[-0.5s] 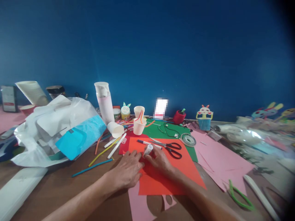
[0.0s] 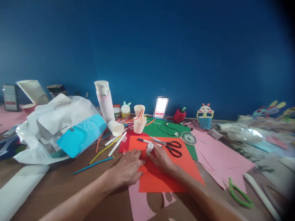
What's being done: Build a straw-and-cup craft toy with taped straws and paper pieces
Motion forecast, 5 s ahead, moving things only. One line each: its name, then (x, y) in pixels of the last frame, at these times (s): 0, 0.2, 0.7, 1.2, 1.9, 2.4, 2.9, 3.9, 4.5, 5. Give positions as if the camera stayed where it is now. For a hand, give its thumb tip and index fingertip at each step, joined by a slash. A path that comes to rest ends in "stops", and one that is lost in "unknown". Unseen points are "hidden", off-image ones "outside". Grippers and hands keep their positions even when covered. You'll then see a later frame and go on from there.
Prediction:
right hand: (149, 153)/(148, 153) (150, 153)/(148, 149) (148, 152)/(146, 150) (145, 154)/(143, 149) (148, 153)/(146, 151) (153, 154)/(151, 152) (152, 153)/(150, 151) (146, 152)/(144, 151) (151, 154)/(151, 153) (150, 154)/(149, 152)

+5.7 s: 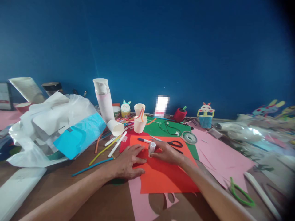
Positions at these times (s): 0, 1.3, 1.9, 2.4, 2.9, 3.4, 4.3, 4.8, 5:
white glue stick: (152, 148) (148, 149) (156, 146) (161, 137) (163, 135) (164, 136) (164, 139) (164, 137) (164, 137)
left hand: (143, 174)/(147, 162) (143, 173)/(147, 162) (143, 170)/(147, 162) (143, 164)/(146, 161) (143, 160)/(144, 161) (142, 159)/(144, 159) (142, 155)/(144, 158) (139, 146)/(141, 147) (138, 145)/(141, 146)
right hand: (152, 155)/(150, 152) (147, 153)/(145, 150) (154, 149)/(153, 148) (159, 138)/(163, 128) (162, 134)/(165, 127) (163, 135)/(165, 130) (163, 134)/(164, 132) (153, 162)/(151, 155) (155, 155)/(151, 154)

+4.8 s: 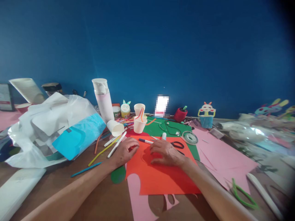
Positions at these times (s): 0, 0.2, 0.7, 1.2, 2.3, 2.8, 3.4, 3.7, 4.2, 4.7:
white paper cup with straws attached: (139, 125) (139, 125) (139, 125) (140, 126) (143, 131) (145, 136) stops
plain white paper cup: (115, 128) (115, 128) (115, 128) (115, 128) (113, 130) (109, 130) stops
left hand: (138, 146)/(141, 148) (138, 145)/(140, 146) (137, 143)/(140, 144) (135, 128)/(137, 122) (139, 130)/(142, 128) (142, 133)/(145, 132) (141, 132)/(143, 131) stops
right hand: (152, 163)/(151, 156) (155, 156)/(151, 154) (153, 165)/(151, 155) (152, 162)/(153, 157) (152, 164)/(151, 157) (152, 170)/(150, 153) (149, 167)/(145, 152) (149, 168)/(145, 154) (147, 171)/(142, 157) (148, 163)/(143, 150)

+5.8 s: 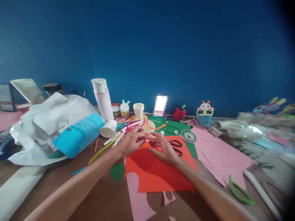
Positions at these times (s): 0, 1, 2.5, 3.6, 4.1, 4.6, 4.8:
red paper circle with a drawn face: (147, 148) (161, 129) (157, 136) (155, 137) (158, 134) (158, 135) (157, 136)
white paper cup with straws attached: (147, 130) (148, 140) (154, 166) (150, 169) (149, 168) (150, 171) (150, 172)
left hand: (143, 140)/(146, 142) (144, 140)/(147, 142) (159, 156)/(164, 159) (155, 149)/(158, 143) (153, 147)/(157, 145) (154, 143)/(156, 147) (155, 144)/(156, 147)
right hand: (150, 149)/(150, 134) (167, 127)/(167, 128) (159, 132)/(159, 135) (156, 134)/(157, 136) (160, 131)/(160, 134) (159, 132)/(160, 136) (158, 133)/(159, 136)

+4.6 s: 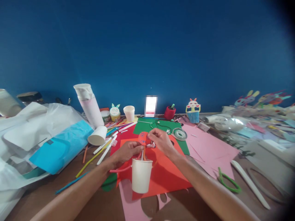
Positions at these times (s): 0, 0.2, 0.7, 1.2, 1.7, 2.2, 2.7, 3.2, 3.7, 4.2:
left hand: (144, 147)/(147, 150) (145, 147)/(147, 150) (146, 148)/(148, 151) (144, 145)/(141, 152) (147, 149)/(147, 153) (146, 148)/(148, 152) (144, 145)/(146, 150) (144, 147)/(147, 149) (144, 147)/(148, 149) (146, 149)/(147, 153)
right hand: (149, 135)/(150, 138) (148, 135)/(150, 138) (149, 136)/(150, 139) (149, 136)/(150, 140) (148, 137)/(149, 140) (147, 137)/(148, 140) (145, 139)/(146, 143) (145, 142)/(144, 145) stops

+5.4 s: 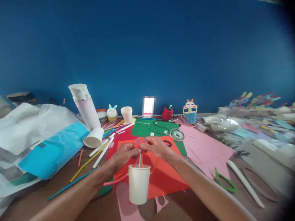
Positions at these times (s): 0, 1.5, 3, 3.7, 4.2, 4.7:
red paper circle with a drawn face: (141, 143) (139, 143) (141, 142) (141, 142) (154, 124) (152, 129)
white paper cup with straws attached: (139, 184) (139, 185) (142, 179) (140, 179) (135, 162) (131, 149)
left hand: (143, 150)/(146, 150) (140, 148)/(144, 146) (140, 152)/(142, 151) (140, 152)/(140, 152) (132, 142)/(132, 141) (126, 135)/(125, 133)
right hand: (140, 145)/(143, 148) (140, 148)/(142, 150) (143, 143)/(144, 147) (144, 141)/(147, 145) (157, 127)/(157, 132) (155, 131)/(155, 135)

